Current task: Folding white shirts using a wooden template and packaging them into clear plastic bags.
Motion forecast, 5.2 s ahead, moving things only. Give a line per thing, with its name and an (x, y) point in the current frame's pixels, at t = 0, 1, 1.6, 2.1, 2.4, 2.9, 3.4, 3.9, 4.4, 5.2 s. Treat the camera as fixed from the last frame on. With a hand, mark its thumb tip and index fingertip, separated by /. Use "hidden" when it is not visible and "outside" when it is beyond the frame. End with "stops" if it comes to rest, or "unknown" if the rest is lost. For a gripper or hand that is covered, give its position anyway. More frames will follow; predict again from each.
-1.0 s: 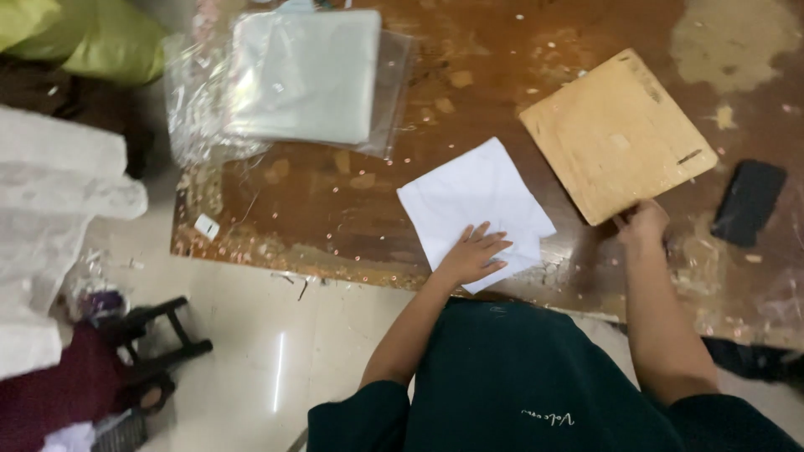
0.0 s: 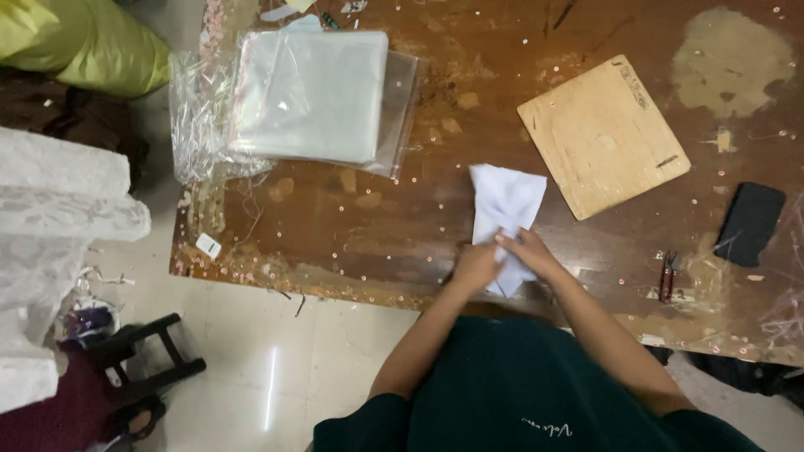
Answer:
folded white shirt: (505, 226) (505, 226) (514, 226) (572, 259) (598, 287) (538, 291) (515, 253) (490, 209) (495, 221) (503, 224)
clear plastic bag: hidden (367, 110) (402, 116) (453, 213) (465, 215) (475, 209) (497, 211) (496, 214) (497, 223) (505, 227)
left hand: (498, 259)/(490, 236) (400, 179)/(397, 165) (424, 188)/(419, 187) (497, 285)/(497, 272) (519, 277)/(525, 250) (513, 237)/(527, 232) (558, 298)/(573, 287) (567, 325)/(583, 299) (465, 268)/(431, 257) (498, 296)/(473, 259)
right hand: (497, 232)/(501, 228) (498, 221)/(515, 226) (509, 229)/(524, 234) (567, 261)/(574, 268) (588, 296)/(602, 295) (556, 325)/(552, 308) (529, 280)/(534, 269) (491, 236)/(504, 220) (480, 292)/(476, 261) (525, 295)/(523, 288)

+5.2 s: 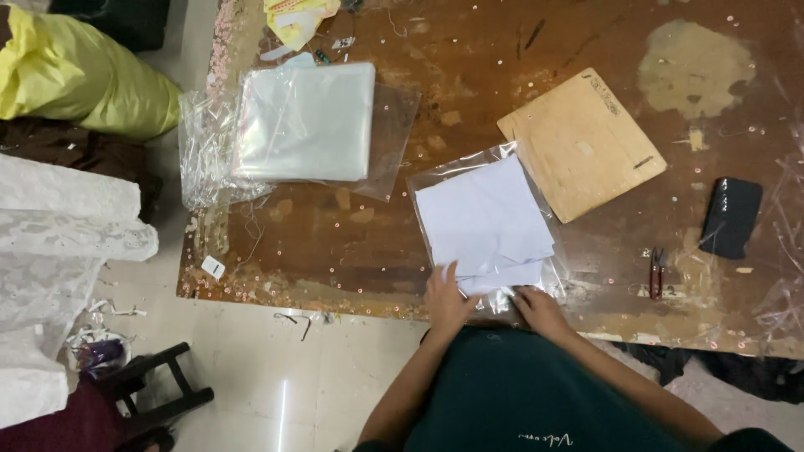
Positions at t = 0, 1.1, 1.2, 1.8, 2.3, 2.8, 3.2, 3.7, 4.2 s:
folded white shirt: (485, 226) (470, 192) (469, 191) (473, 186) (473, 188) (478, 207) (478, 212) (470, 211) (457, 244)
clear plastic bag: (486, 229) (473, 210) (472, 209) (477, 203) (477, 205) (479, 208) (478, 212) (470, 211) (460, 241)
left hand: (482, 295)/(457, 260) (435, 289)/(436, 275) (429, 280)/(435, 277) (426, 267)/(432, 273) (421, 279)/(425, 261) (429, 266)/(425, 267) (454, 269)/(448, 248) (460, 293)/(465, 271) (474, 313)/(485, 308)
right hand: (510, 293)/(510, 288) (442, 297)/(442, 291) (442, 297)/(443, 292) (685, 276)/(703, 263) (560, 263)/(554, 243) (550, 253)/(549, 257) (506, 265)/(501, 248) (514, 256)/(525, 232) (467, 195)/(470, 194)

